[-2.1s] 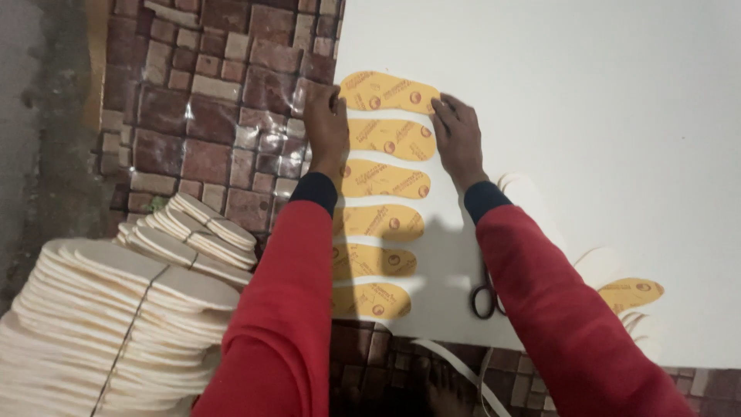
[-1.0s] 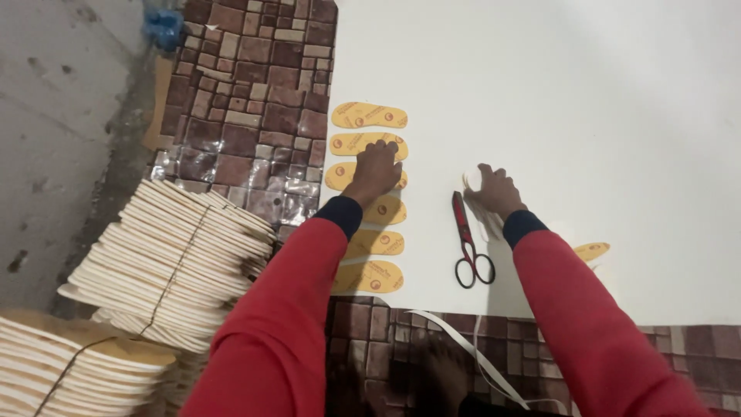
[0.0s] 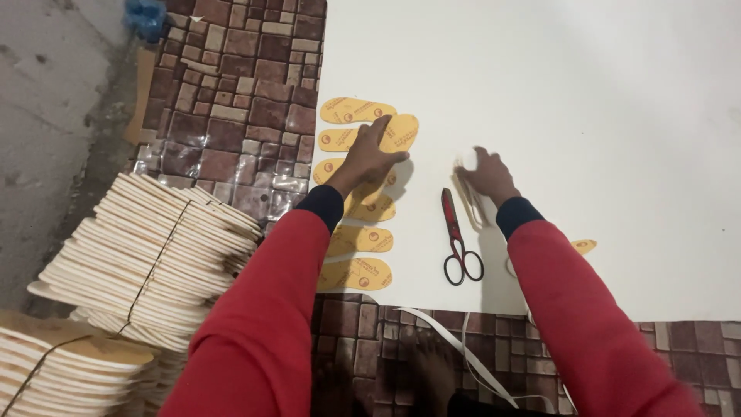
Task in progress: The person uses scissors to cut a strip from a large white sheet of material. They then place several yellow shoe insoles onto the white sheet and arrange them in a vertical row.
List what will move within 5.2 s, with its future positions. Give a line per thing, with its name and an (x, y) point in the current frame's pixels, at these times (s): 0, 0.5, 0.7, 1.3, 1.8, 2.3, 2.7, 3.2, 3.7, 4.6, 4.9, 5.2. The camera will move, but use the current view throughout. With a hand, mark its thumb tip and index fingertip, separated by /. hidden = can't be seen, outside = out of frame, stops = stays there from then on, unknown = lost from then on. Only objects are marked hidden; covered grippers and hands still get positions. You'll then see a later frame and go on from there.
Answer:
yellow printed insole: (390, 145) (389, 143) (391, 137) (362, 113) (360, 89) stops
left hand: (406, 156)/(387, 117) (402, 168)/(384, 122) (381, 157)/(370, 140) (332, 106)/(322, 99) (328, 81)/(322, 75) (329, 75)/(322, 63) (330, 69)/(321, 62) (332, 71)/(323, 65) (331, 73)/(323, 67) (329, 71)/(323, 60) (380, 83)/(382, 76) (468, 148)/(463, 142)
right hand: (456, 167)/(477, 148) (412, 133)/(412, 122) (428, 116)/(426, 106) (396, 124)/(398, 104) (393, 92)/(394, 80) (391, 87)/(391, 75) (393, 86)/(389, 78) (394, 88)/(393, 76) (396, 88)/(393, 77) (397, 91)/(391, 75) (445, 125)/(454, 103) (464, 190)/(493, 171)

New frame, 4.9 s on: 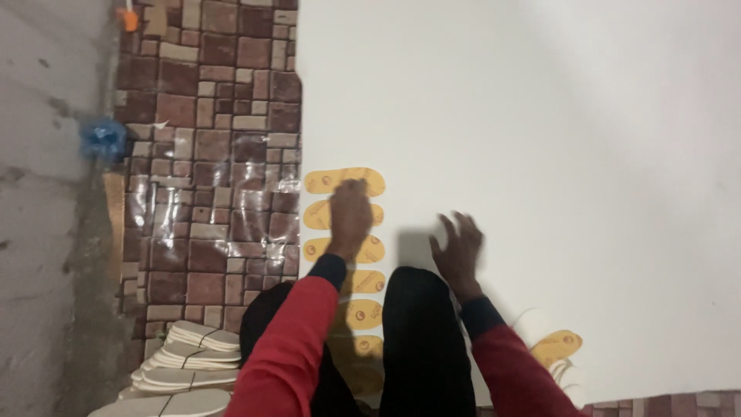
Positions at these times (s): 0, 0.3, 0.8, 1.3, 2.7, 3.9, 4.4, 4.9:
yellow printed insole: hidden hidden hidden hidden (394, 212) (360, 176) (345, 148) (343, 149)
small stack of white-backed insoles: hidden (469, 284) (455, 251) (440, 216) (433, 193) stops
left hand: (362, 198)/(364, 188) (457, 247)/(453, 236) (470, 292)/(480, 275) (429, 215)/(429, 185) (402, 212)/(380, 190) (330, 170)/(320, 162) (309, 161)/(303, 150) (310, 162)/(302, 151)
right hand: (433, 236)/(441, 214) (451, 301)/(482, 273) (454, 308)/(482, 286) (441, 241)/(458, 211) (400, 237)/(410, 201) (385, 185)/(395, 171) (374, 161)/(372, 144) (373, 159)/(371, 147)

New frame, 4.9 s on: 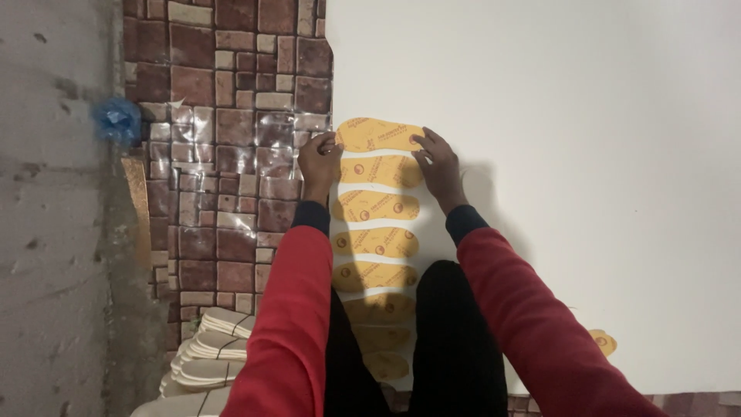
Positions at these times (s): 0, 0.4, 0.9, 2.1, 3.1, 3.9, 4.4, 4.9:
small stack of white-backed insoles: (477, 188) (477, 188) (477, 188) (477, 188) (477, 188) (483, 197) (485, 205) (490, 207)
left hand: (342, 148)/(332, 134) (337, 147)/(330, 133) (338, 147)/(331, 134) (337, 147)/(330, 134) (337, 144)/(334, 136) (451, 188)/(454, 184) (446, 203)/(450, 195) (450, 206)/(449, 198)
right hand: (414, 150)/(413, 136) (414, 151)/(414, 135) (414, 151)/(414, 134) (411, 151)/(413, 133) (418, 156)/(415, 135) (468, 183)/(485, 160) (475, 192)/(485, 162) (493, 198)/(507, 175)

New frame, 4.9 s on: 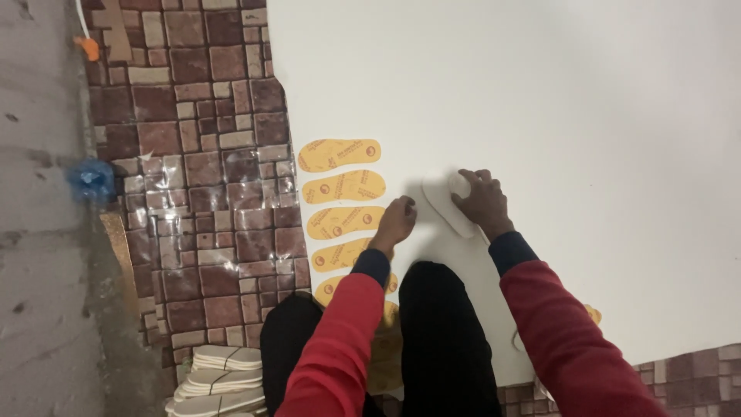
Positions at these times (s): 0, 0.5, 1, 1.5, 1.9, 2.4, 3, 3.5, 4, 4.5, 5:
yellow printed insole: hidden (425, 211) (401, 196) (358, 161) (335, 131) (331, 120) stops
small stack of white-backed insoles: (452, 205) (440, 228) (460, 237) hidden hidden hidden hidden hidden hidden hidden hidden
left hand: (415, 210)/(413, 203) (424, 186)/(422, 186) (404, 213)/(400, 184) (333, 174)/(316, 157) (306, 141)/(295, 133) (298, 132)/(288, 126) (298, 130)/(288, 121) stops
right hand: (452, 196)/(461, 173) (419, 196)/(425, 177) (414, 178)/(415, 168) (392, 161)/(390, 147) (372, 142)/(368, 124) (366, 129)/(362, 114) stops

